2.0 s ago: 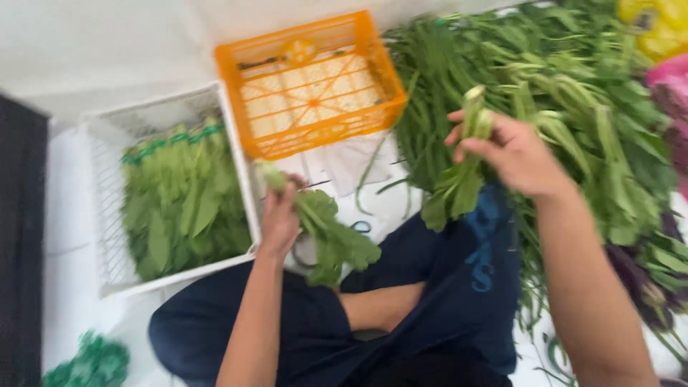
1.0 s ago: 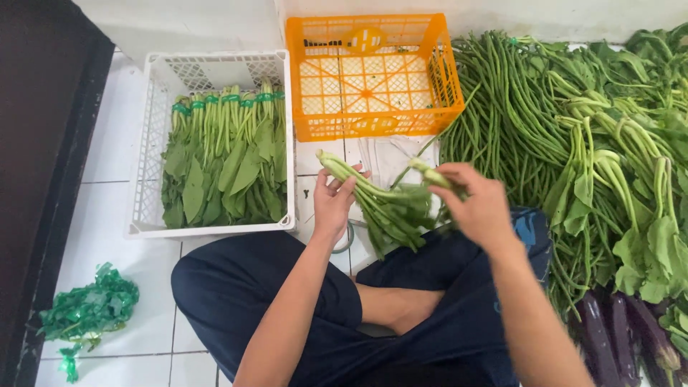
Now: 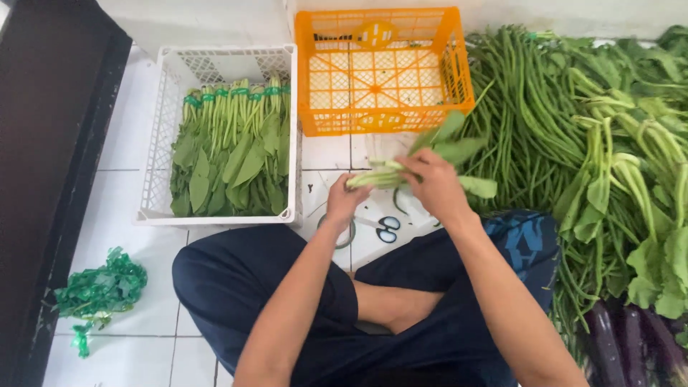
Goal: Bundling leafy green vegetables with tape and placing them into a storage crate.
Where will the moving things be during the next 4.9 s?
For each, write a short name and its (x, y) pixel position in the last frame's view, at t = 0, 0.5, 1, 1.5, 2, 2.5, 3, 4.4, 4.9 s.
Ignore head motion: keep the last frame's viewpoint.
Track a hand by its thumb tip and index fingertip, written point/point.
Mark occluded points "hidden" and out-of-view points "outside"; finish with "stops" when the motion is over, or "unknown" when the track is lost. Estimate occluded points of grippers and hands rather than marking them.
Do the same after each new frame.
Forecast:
bunch of leafy greens: (419, 167) (405, 182) (393, 195) (394, 190) (396, 193) (395, 193) (394, 192) (409, 199) (413, 197)
left hand: (371, 186)/(361, 175) (349, 182)/(348, 173) (332, 181)/(339, 180) (355, 185)/(345, 166) (326, 174)/(342, 174) (330, 177)/(331, 168) (330, 180)/(336, 176) (344, 204)/(342, 184) (349, 237)/(345, 227)
right hand: (403, 176)/(397, 162) (367, 192)/(363, 181) (381, 172)/(374, 166) (364, 186)/(358, 170) (356, 193)/(354, 173) (344, 196)/(353, 178) (351, 208)/(353, 183) (374, 212)/(370, 184) (377, 228)/(377, 215)

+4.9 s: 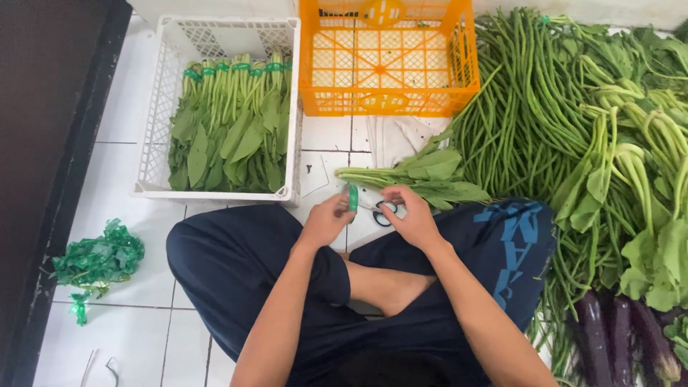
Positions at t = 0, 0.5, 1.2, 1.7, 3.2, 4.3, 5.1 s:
roll of green tape: (350, 199) (366, 186) (367, 185) (372, 188) (368, 181) (371, 186) (370, 188)
left hand: (352, 215)/(348, 205) (371, 213)/(366, 182) (367, 212)/(373, 192) (364, 211)/(376, 201) (376, 206)/(375, 196) (375, 211)/(377, 203) (374, 211)/(376, 202)
right hand: (381, 206)/(382, 193) (374, 205)/(382, 185) (369, 209)/(380, 183) (372, 212)/(385, 171) (375, 212)/(391, 178) (380, 201)/(385, 195) (380, 201)/(385, 187)

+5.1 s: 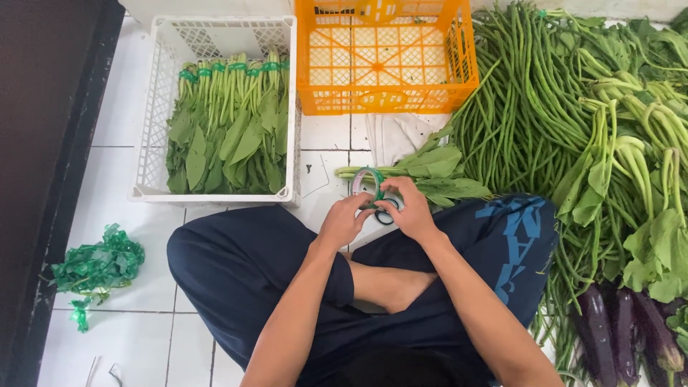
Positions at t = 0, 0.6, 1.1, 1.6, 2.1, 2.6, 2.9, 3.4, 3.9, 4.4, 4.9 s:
roll of green tape: (369, 186) (368, 187) (364, 186) (361, 187) (363, 196) (374, 207) (375, 202) (376, 204) (376, 204) (375, 208) (374, 214)
left hand: (372, 209)/(374, 200) (375, 208)/(374, 196) (372, 207)/(371, 197) (371, 208)/(373, 200) (370, 207)/(370, 186) (378, 215)/(385, 194) (379, 212)/(380, 188) (383, 215)/(382, 192) (383, 217)/(380, 186) (381, 223)/(379, 191) (380, 217)/(378, 199)
right hand: (378, 199)/(383, 185) (378, 199)/(387, 172) (382, 194)/(383, 172) (386, 190)/(387, 171) (390, 198)/(387, 183) (391, 200)/(388, 181) (386, 197)/(389, 187) (385, 197)/(387, 192) (387, 194)/(388, 191) (395, 186)/(396, 188) (405, 179)/(403, 186)

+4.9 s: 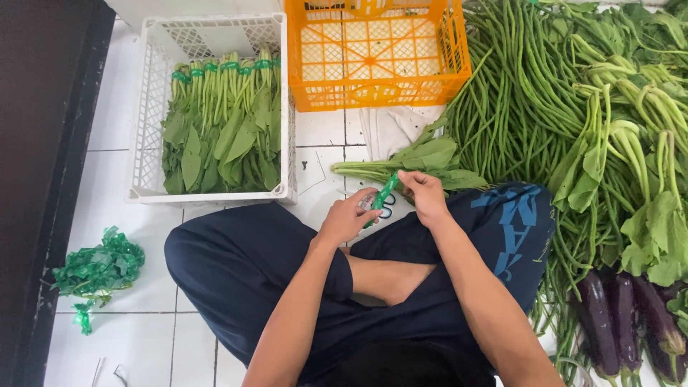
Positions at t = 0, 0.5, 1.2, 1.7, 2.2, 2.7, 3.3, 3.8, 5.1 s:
roll of green tape: (371, 209) (373, 210) (372, 223) (373, 220) (372, 215) (370, 216) (378, 213) (378, 216) (372, 221)
left hand: (377, 212)/(375, 194) (381, 221)/(382, 192) (380, 222)/(382, 202) (381, 227)/(377, 192) (382, 227)/(373, 209) (380, 223)/(375, 216) (386, 233)/(382, 227) (386, 225)/(382, 232) (380, 224)/(383, 208)
right hand: (401, 172)/(400, 180) (409, 168)/(408, 177) (415, 165)/(413, 173) (412, 166)/(409, 172) (408, 168)/(407, 174) (407, 175)/(407, 175) (407, 170)/(406, 173) (406, 170)/(405, 174) (402, 176)/(402, 176)

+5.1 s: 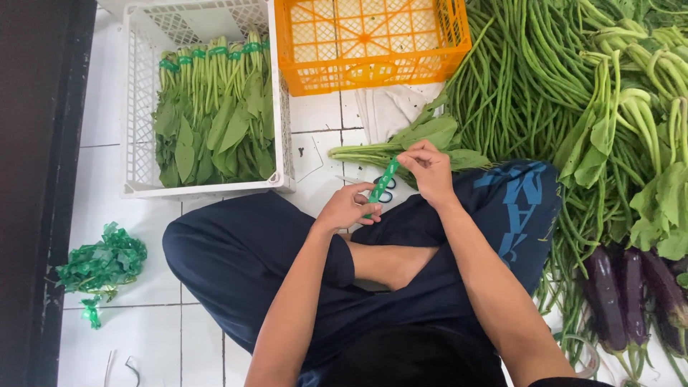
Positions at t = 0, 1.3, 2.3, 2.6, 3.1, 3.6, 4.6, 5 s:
roll of green tape: (370, 204) (371, 208) (347, 174) (351, 175) (360, 180) (363, 180) (351, 179) (366, 185)
black-handled scissors: (384, 190) (384, 190) (392, 189) (421, 168) (419, 178) (414, 178) (386, 190) (388, 195)
strip of green tape: (388, 173) (389, 170) (348, 159) (351, 160) (355, 161) (358, 161) (346, 158) (360, 163)
left hand: (377, 207)/(380, 191) (381, 212)/(381, 193) (360, 184)/(355, 159) (362, 186)/(357, 160) (369, 194)/(369, 167) (371, 195)/(372, 168) (362, 195)/(353, 163) (372, 203)/(369, 171)
right hand: (399, 157)/(398, 157) (399, 151)/(399, 155) (397, 196)/(399, 181) (436, 181)/(437, 163) (433, 186)/(431, 171) (424, 184)/(425, 171) (391, 200)/(385, 199) (390, 201)/(386, 194)

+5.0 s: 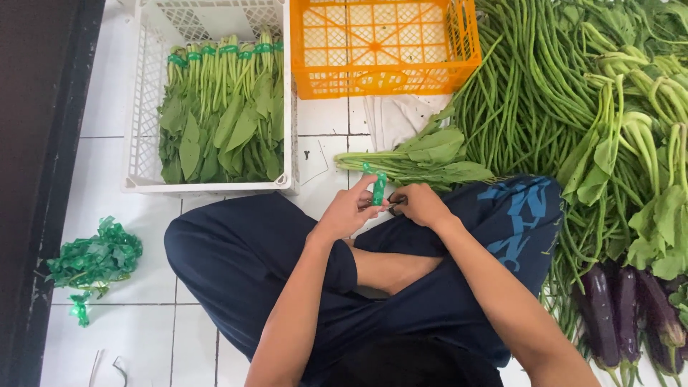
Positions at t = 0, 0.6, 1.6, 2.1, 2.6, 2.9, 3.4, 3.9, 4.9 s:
bunch of leafy greens: (417, 161) (417, 161) (417, 161) (408, 156) (407, 156) (405, 158) (394, 163) (394, 165) (379, 170)
roll of green tape: (376, 192) (392, 210) (344, 204) stops
black-handled scissors: (393, 203) hidden (376, 205) stops
strip of green tape: (370, 170) (392, 184) (424, 149) (364, 117) (361, 121) (362, 123) (361, 116) (357, 106) (347, 125)
left hand: (379, 211)/(378, 179) (394, 226)/(399, 194) (368, 226)/(370, 185) (355, 203)/(358, 193) (360, 190)/(358, 186) (374, 162)/(358, 158) (365, 158)/(357, 145) (363, 162)/(361, 144) (364, 154)/(357, 144)
right hand: (395, 208)/(392, 202) (395, 177)/(393, 156) (445, 142)/(449, 136) (355, 173)/(360, 135) (362, 164)/(365, 151) (365, 160)/(368, 152) (358, 158)/(360, 151) (367, 157)/(372, 147) (354, 169)/(360, 161)

